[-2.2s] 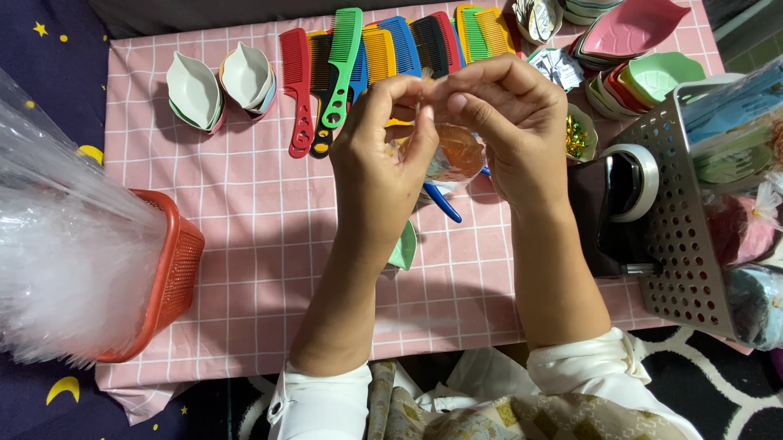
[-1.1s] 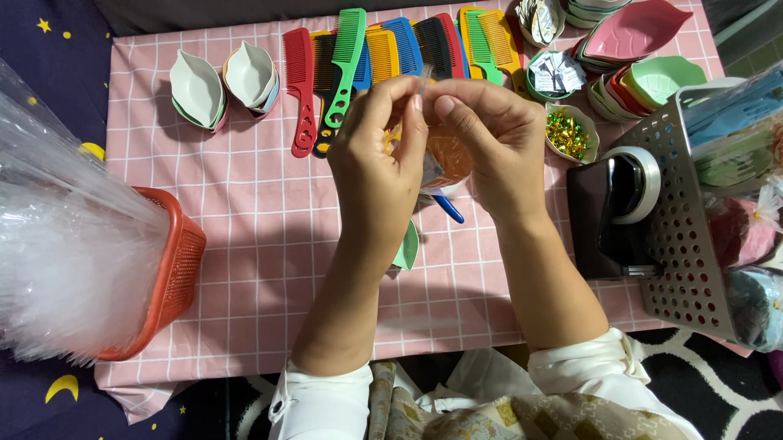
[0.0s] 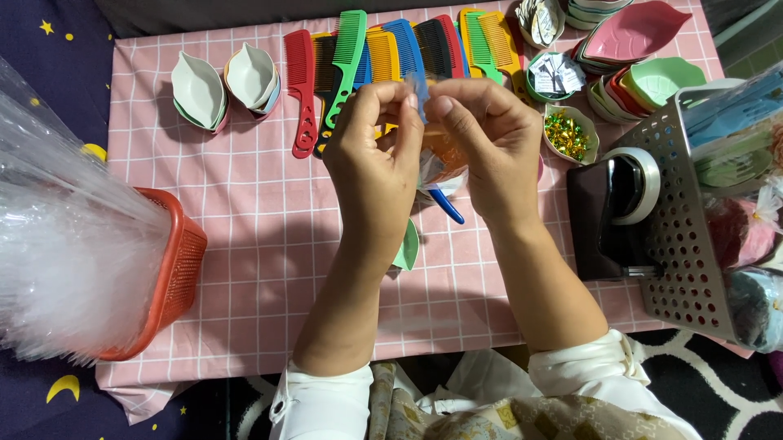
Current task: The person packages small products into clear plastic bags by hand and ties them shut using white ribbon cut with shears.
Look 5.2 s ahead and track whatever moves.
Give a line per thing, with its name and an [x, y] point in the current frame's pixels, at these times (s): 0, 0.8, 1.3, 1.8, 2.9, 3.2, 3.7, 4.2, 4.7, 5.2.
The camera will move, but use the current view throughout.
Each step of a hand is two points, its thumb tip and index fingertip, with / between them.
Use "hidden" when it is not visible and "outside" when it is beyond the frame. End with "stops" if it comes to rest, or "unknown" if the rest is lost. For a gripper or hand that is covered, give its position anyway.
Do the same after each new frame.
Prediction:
orange leaf dish in clear bag: [440, 152] [443, 155] [442, 157] [441, 157] [443, 159] [444, 159] [440, 159] [443, 159] [439, 160] [458, 154]
left hand: [409, 102]/[407, 98] [425, 113]/[421, 96] [417, 107]/[417, 102] [414, 106]/[421, 104] [424, 107]/[422, 115] [426, 110]/[429, 107] [422, 106]/[424, 115] [421, 110]/[426, 98] [424, 107]/[425, 99] [423, 118]/[421, 123]
right hand: [437, 105]/[432, 92] [450, 99]/[430, 93] [449, 101]/[441, 85] [450, 104]/[431, 105] [451, 108]/[437, 108] [449, 107]/[434, 107] [448, 108]/[443, 107] [446, 108]/[438, 113] [440, 108]/[439, 105] [441, 119]/[445, 117]

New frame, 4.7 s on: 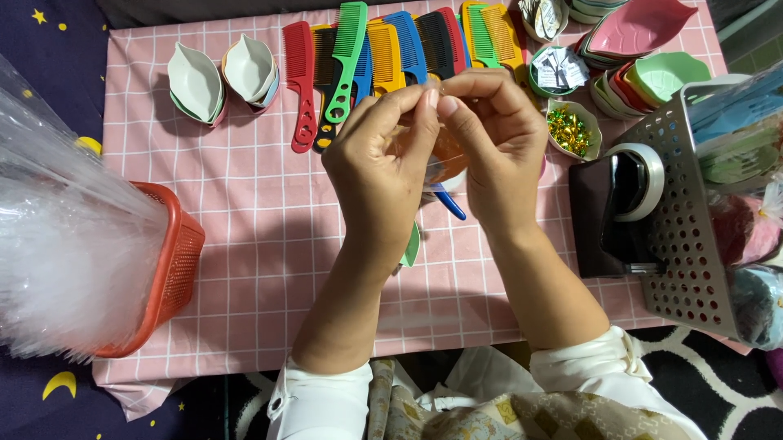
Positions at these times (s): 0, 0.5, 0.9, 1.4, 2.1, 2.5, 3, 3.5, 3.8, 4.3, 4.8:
orange leaf dish in clear bag: [444, 154] [463, 148] [456, 147] [450, 176] [401, 139] [401, 139] [392, 137] [385, 131] [396, 135] stops
left hand: [429, 99]/[430, 90] [428, 111]/[426, 116] [433, 109]/[434, 122] [468, 138]/[487, 97] [352, 92]/[382, 72] [342, 83]/[365, 73] [327, 81]/[351, 68] [306, 102]/[334, 87] [320, 107]/[348, 93] [326, 108]/[353, 97] [327, 108]/[352, 98]
right hand: [446, 101]/[444, 98] [446, 112]/[450, 110] [434, 122]/[447, 121] [469, 114]/[485, 112] [447, 133]/[445, 102] [456, 136]/[444, 101] [435, 140]/[421, 131] [413, 140]/[411, 85] [415, 139]/[410, 97] stops

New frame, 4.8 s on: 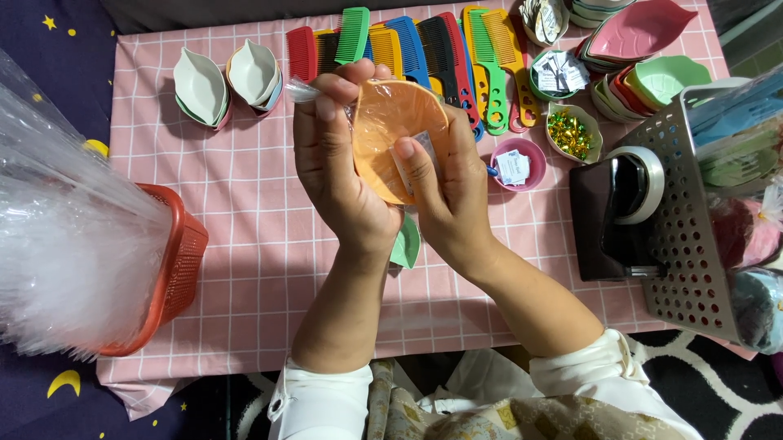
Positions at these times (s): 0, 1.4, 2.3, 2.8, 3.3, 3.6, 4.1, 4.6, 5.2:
orange leaf dish in clear bag: [396, 139] hidden hidden [346, 224] [347, 231] [348, 232] [347, 230] [343, 229] [340, 229]
blue-handled shears: [492, 170] [492, 170] [453, 177] [457, 183] [431, 218] [426, 214] stops
gold twist tie strip: hidden hidden hidden [403, 170] [400, 179] stops
left hand: [328, 111]/[352, 101] [313, 80]/[328, 95] [394, 176]/[396, 184] [382, 189]/[385, 196] [382, 194]/[385, 201] [382, 196]/[386, 203] [384, 193]/[387, 199] [380, 196]/[386, 200] [379, 197]/[384, 199]
right hand: [410, 139]/[412, 104] [442, 180]/[451, 135] [442, 179]/[434, 166] [448, 205]/[440, 192] [428, 216]/[429, 234] [423, 217]/[428, 234] [424, 217]/[432, 232] [419, 220]/[420, 235] [422, 220]/[428, 237]

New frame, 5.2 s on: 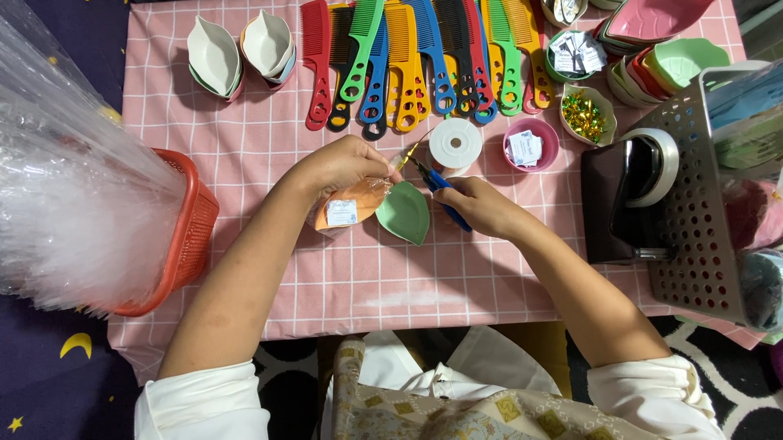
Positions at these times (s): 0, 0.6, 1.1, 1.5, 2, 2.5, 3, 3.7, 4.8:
orange leaf dish in clear bag: [351, 203] [340, 196] [361, 194] [363, 194] [364, 195] [362, 195] [361, 197] [360, 199] [390, 188]
blue-handled shears: [438, 185] [439, 180] [435, 184] [434, 180] [437, 180] [436, 184] [435, 186] [442, 180] [447, 136]
gold twist tie strip: [406, 156] [406, 160] [417, 144] [418, 143] [418, 144] [417, 144] [417, 144] [407, 153] [409, 126]
left hand: [391, 171]/[396, 174] [382, 163]/[389, 170] [408, 167]/[411, 169] [407, 164]/[413, 168] [408, 162]/[413, 165] [407, 162]/[411, 168] [405, 165]/[409, 171] [402, 169]/[407, 177] [411, 133]/[423, 138]
right hand: [432, 197]/[437, 214] [435, 194]/[442, 214] [430, 197]/[442, 209] [430, 197]/[437, 217] [431, 195]/[441, 215] [431, 197]/[443, 211] [427, 198]/[440, 213] [436, 195]/[444, 209] [434, 136]/[446, 106]

